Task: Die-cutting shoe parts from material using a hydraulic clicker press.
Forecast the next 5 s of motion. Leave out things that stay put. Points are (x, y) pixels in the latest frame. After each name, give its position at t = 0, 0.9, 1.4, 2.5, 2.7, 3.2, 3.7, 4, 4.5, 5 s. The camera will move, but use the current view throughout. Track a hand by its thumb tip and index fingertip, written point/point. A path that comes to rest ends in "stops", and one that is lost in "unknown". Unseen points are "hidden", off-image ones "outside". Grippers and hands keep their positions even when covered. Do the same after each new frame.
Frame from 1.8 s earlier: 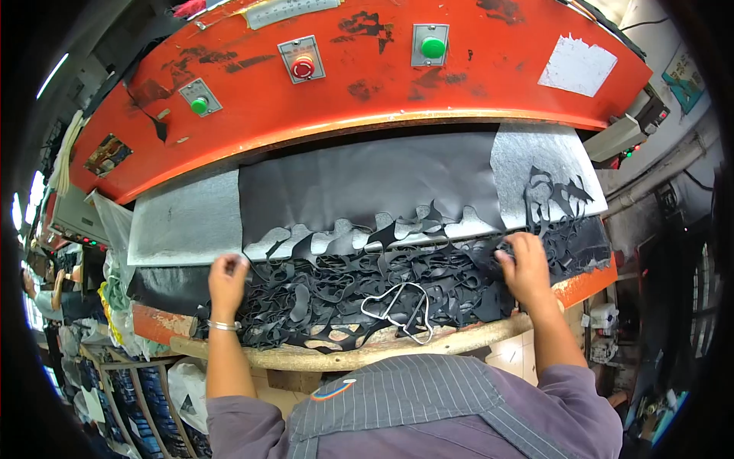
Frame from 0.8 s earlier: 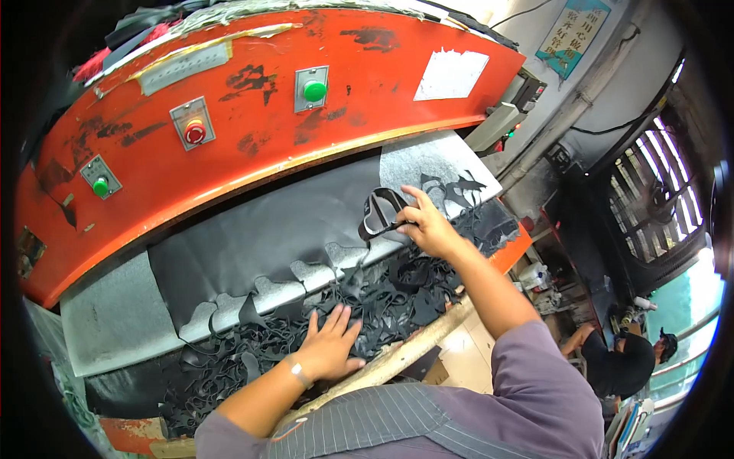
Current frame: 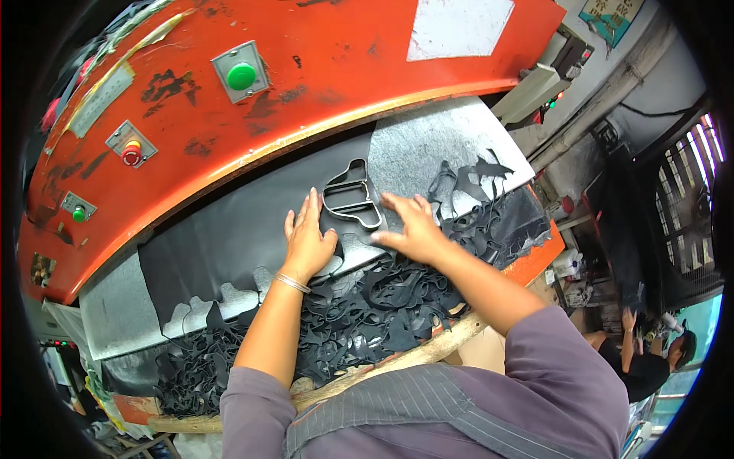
large metal cutting die: (351, 195) (365, 200) (358, 258) (358, 258) (359, 217) (317, 213) (312, 207) (322, 223) hidden hidden
sliding press table with wooden handle: (327, 278) (327, 278) (327, 278) (314, 278) (319, 280) (319, 280) (319, 280) (319, 280) (319, 280) (303, 280)
left hand: (327, 232)/(309, 189) (335, 229)/(326, 191) (103, 314)/(91, 313) (325, 383)/(319, 384) (317, 275)/(311, 256) (305, 247)/(280, 207) (297, 242)/(275, 206) (202, 258)/(196, 246) (149, 346)/(160, 351) (328, 391)/(324, 389)
right hand: (378, 240)/(384, 196) (385, 244)/(392, 217) (352, 248)/(372, 202) (379, 276)/(386, 251) (387, 246)/(396, 236) (333, 251)/(342, 237) (334, 250)/(336, 236) (355, 267)/(364, 221) (321, 308)/(344, 279) (363, 388)/(360, 375)

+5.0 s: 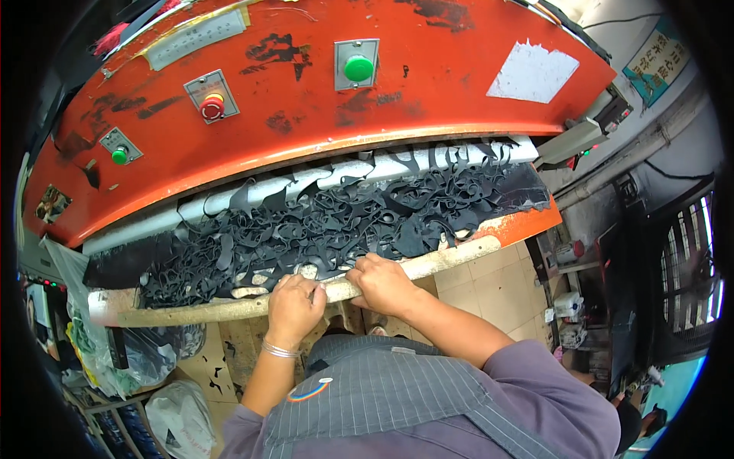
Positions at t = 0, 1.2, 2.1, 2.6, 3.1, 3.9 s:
large metal cutting die: hidden (313, 139) (321, 164) (321, 164) (312, 133) (271, 136)
sliding press table with wooden handle: (315, 212) (308, 224) (308, 224) (314, 211) (310, 213) (288, 193)
left hand: (321, 289)/(317, 290) (287, 166)/(280, 138) (180, 193)/(184, 206) (307, 291)/(304, 292) (305, 300)/(300, 303) (252, 170)/(248, 137)
right hand: (357, 300)/(357, 280) (321, 174)/(327, 163) (332, 182)/(350, 172) (331, 298)/(332, 290) (321, 170)/(330, 166) (281, 178)/(287, 167)

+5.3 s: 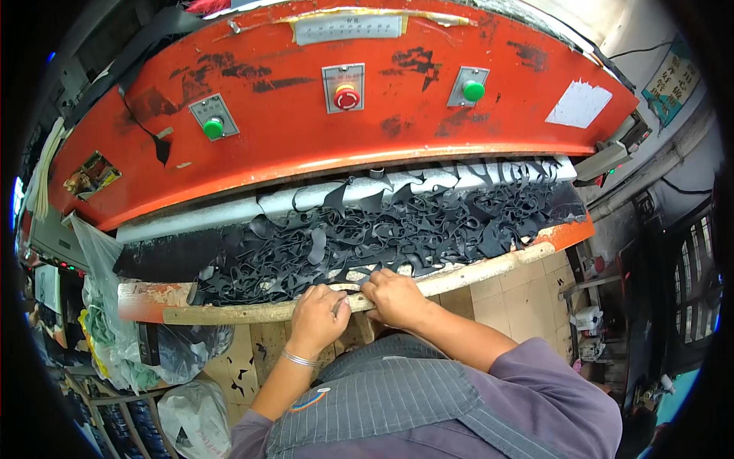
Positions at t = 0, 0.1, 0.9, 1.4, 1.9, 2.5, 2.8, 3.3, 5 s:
large metal cutting die: (376, 173) (376, 173) (331, 149) (328, 148) (335, 169) (335, 169) (335, 169) (339, 143) (306, 175)
sliding press table with wooden handle: (350, 218) (349, 215) (352, 223) (352, 223) (352, 223) (344, 227) (341, 215) (329, 208) (329, 208)
left hand: (345, 301)/(343, 295) (344, 302)/(343, 295) (309, 170)/(296, 148) (311, 178)/(299, 147) (238, 102)/(232, 117) (342, 308)/(336, 300) (341, 304)/(332, 300) (288, 185)/(287, 170) (219, 120)/(218, 135)
right hand: (372, 313)/(370, 293) (376, 312)/(373, 291) (338, 179)/(347, 169) (338, 180)/(342, 165) (437, 54)/(476, 41) (361, 318)/(357, 298) (357, 294)/(357, 277) (343, 167)/(355, 165) (428, 52)/(472, 38)

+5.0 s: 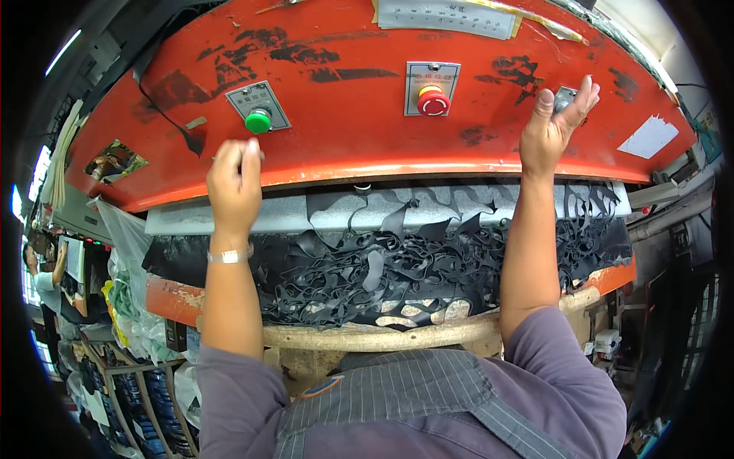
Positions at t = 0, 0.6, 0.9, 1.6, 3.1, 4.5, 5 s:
large metal cutting die: (362, 187) (362, 187) (362, 187) (362, 187) (364, 168) (324, 153) (327, 172)
sliding press table with wooden handle: (390, 243) (370, 251) (375, 242) stops
left hand: (254, 143)/(254, 159) (334, 340)/(331, 334) (331, 337)/(330, 332) (279, 142)/(279, 143) (316, 233)/(317, 222) (304, 183)/(290, 154) (258, 102)/(263, 104)
right hand: (536, 85)/(585, 75) (359, 357)/(363, 330) (362, 345)/(369, 325) (575, 75)/(604, 77) (369, 203)/(379, 193) (343, 150)/(347, 120) (546, 50)/(572, 51)

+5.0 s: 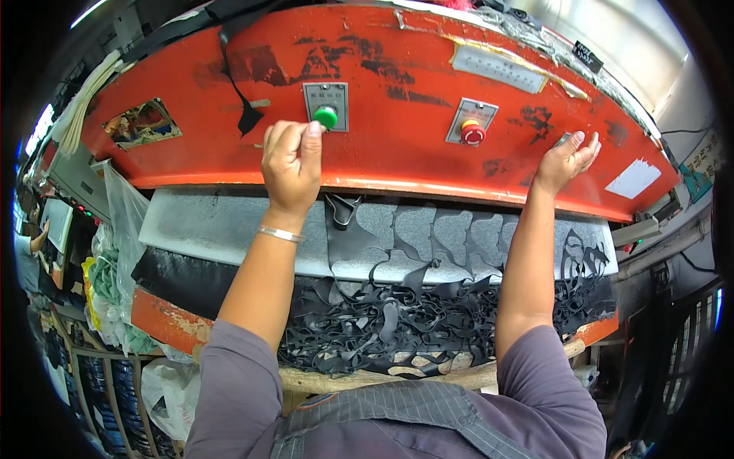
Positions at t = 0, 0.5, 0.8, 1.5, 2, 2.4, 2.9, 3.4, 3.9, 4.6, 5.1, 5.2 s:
large metal cutting die: (342, 209) (342, 209) (342, 209) (355, 196) (356, 336) (411, 365) (440, 346) (464, 328) stops
small curved metal cutting die: (587, 57) (587, 57) (587, 57) (587, 57) (587, 57) (587, 57) (587, 57) (587, 57) (559, 43) (354, 244) stops
stack of black cut shoe pieces: hidden hidden hidden hidden hidden (393, 356) (302, 404) (242, 384) (218, 357) (254, 303) (287, 257) (293, 248)
left hand: (316, 128)/(316, 132) (322, 341)/(310, 346) (323, 377)/(321, 376) (348, 291)/(346, 262) (356, 312)/(361, 299) (380, 348)/(388, 328) (247, 394)/(250, 381) (198, 364)/(207, 366) (176, 332)/(184, 336) (337, 265)/(335, 260) (325, 255)/(322, 254) (303, 242)/(303, 243)
right hand: (572, 131)/(590, 132) (589, 179)/(599, 170) (296, 284)/(302, 253) (353, 213)/(371, 182) (368, 377)/(362, 317) (410, 407)/(399, 371) (442, 350)/(436, 321) (401, 195)/(410, 187) (546, 40)/(568, 45) (373, 255)/(362, 232) (378, 248)/(379, 208) (421, 221)/(439, 185)

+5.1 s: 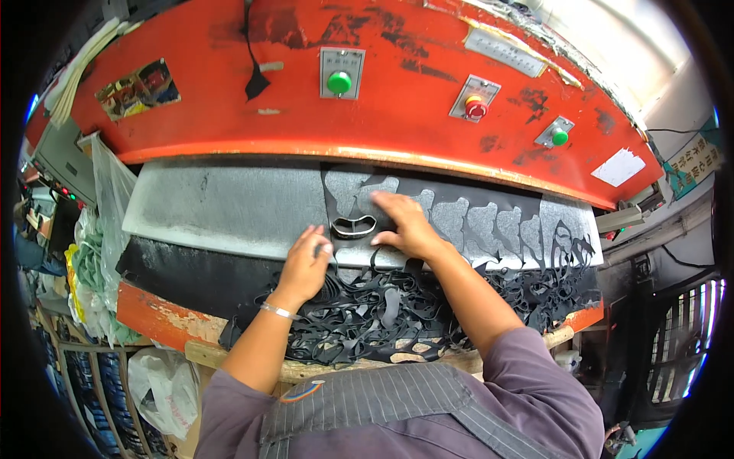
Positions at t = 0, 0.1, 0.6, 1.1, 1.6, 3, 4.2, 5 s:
large metal cutting die: (466, 317) (466, 317) (466, 317) (466, 317) (466, 317) (466, 317) (458, 316) (380, 177)
small curved metal cutting die: (353, 227) (353, 227) hidden hidden hidden (363, 330) (371, 318) (371, 318)
stack of black cut shoe pieces: (289, 246) (297, 236) (293, 205) (320, 345) hidden hidden hidden hidden
sliding press table with wooden handle: (367, 270) (367, 270) (367, 270) (353, 249) (264, 167) (377, 269) stops
left hand: (329, 243)/(325, 242) (307, 230)/(306, 231) (392, 188)/(374, 188) (384, 344)/(380, 339) (410, 285)/(406, 279) (314, 241)/(305, 222) (350, 251)/(344, 234) (372, 249)/(371, 238)
right hand: (383, 236)/(385, 195) (429, 210)/(448, 174) (609, 179)/(619, 187) (472, 231)/(473, 214) (444, 155)/(451, 136) (374, 345)/(367, 310) (453, 343)/(468, 294) (382, 216)/(377, 213)

